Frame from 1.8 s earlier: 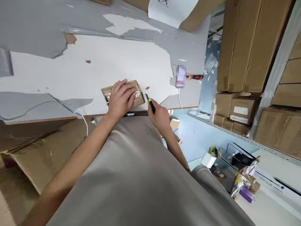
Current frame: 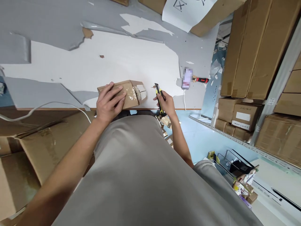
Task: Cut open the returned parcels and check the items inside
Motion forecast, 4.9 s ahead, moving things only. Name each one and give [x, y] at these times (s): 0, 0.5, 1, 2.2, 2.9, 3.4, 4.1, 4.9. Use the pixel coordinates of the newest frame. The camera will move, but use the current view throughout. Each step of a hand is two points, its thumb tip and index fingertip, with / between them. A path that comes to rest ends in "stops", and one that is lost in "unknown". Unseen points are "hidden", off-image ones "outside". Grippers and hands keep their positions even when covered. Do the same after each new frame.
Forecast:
small slit-open cardboard box: [123, 95] [125, 92] [137, 90] [135, 91] [135, 90] [136, 85] [134, 88] [133, 89]
yellow and black utility knife: [159, 99] [165, 93] [169, 90] [164, 89] stops
left hand: [129, 98]/[124, 94] [116, 99]/[109, 92] [124, 93]/[114, 90] [125, 95]/[119, 97] [125, 95]/[119, 92] [125, 92]/[116, 86] [119, 92]/[123, 90] [140, 97]/[144, 97]

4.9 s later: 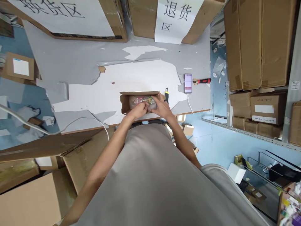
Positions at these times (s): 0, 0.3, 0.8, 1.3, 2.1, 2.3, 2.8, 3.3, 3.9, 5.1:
small slit-open cardboard box: [141, 103] [141, 102] [140, 103] [140, 105] [145, 104] [144, 100] [135, 89] stops
pink picture book: hidden hidden hidden hidden hidden hidden [154, 92] [143, 101] [159, 95] [173, 82]
right hand: [151, 109]/[151, 97] [152, 107]/[152, 104] [151, 108]/[151, 100] [151, 106]/[151, 100] [153, 102]/[152, 95] [154, 102]/[151, 98] [163, 100]/[163, 106] [142, 114]/[155, 125] [161, 105]/[168, 117] [172, 92]/[177, 78]

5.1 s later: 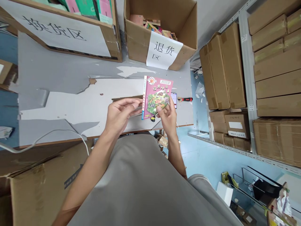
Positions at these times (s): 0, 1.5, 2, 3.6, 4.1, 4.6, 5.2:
small slit-open cardboard box: [127, 102] [127, 102] hidden [119, 117] [143, 143] [162, 163] [180, 177]
pink picture book: [157, 98] [126, 96] [128, 98] hidden hidden hidden hidden
left hand: [140, 104]/[137, 105] [129, 109]/[123, 97] [118, 108]/[117, 98] unknown
right hand: [155, 105]/[161, 95] [126, 101]/[127, 96] [135, 97]/[131, 93] [143, 117]/[141, 119] unknown

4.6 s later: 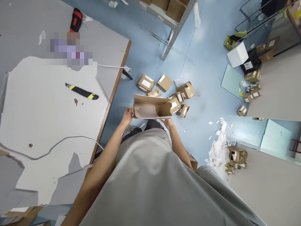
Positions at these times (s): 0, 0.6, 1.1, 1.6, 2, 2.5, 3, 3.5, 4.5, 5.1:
small slit-open cardboard box: [152, 107] [177, 95] hidden hidden hidden hidden hidden hidden hidden hidden
left hand: [134, 104]/[134, 108] [169, 84]/[167, 89] [86, 119]/[101, 118] outside outside outside outside outside outside outside
right hand: [163, 111]/[163, 110] [177, 95]/[175, 97] [94, 118]/[96, 118] outside outside outside outside outside outside/[106, 221] outside

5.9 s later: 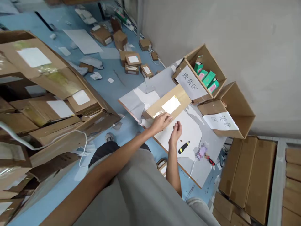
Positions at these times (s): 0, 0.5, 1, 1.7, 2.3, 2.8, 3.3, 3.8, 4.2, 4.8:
narrow taped cardboard parcel: outside outside outside [156, 121] [173, 129] [168, 134] stops
squarish parcel with white label: outside outside outside outside outside outside outside [97, 142] [184, 154] [181, 138]
left hand: [171, 117]/[170, 121] outside outside [123, 150]/[120, 135] [167, 137]/[169, 129] [84, 137]/[90, 128] outside [18, 202]/[48, 176] [159, 175]/[164, 163] [130, 144]/[132, 139]
right hand: [176, 122]/[174, 119] [69, 113]/[81, 105] outside [142, 156]/[142, 140] [174, 140]/[173, 135] [124, 140]/[123, 137] outside [47, 203]/[86, 169] [181, 199]/[194, 188] [173, 146]/[170, 142]

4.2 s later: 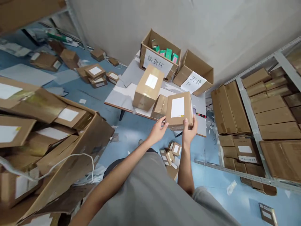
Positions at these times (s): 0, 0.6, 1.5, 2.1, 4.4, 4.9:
large cardboard parcel: [149, 88] [149, 88] [149, 88] [149, 88] [160, 74] [162, 77]
squarish parcel with white label: [179, 110] [173, 110] [176, 104] stops
taped parcel with two white labels: outside outside outside outside [190, 96] [194, 92]
left hand: [168, 123]/[168, 116] [136, 118]/[135, 117] outside outside [154, 70]/[153, 78] [159, 79]/[153, 82]
right hand: [187, 119]/[193, 114] [168, 108]/[165, 110] outside outside [193, 99]/[187, 102] [185, 96]/[185, 97]

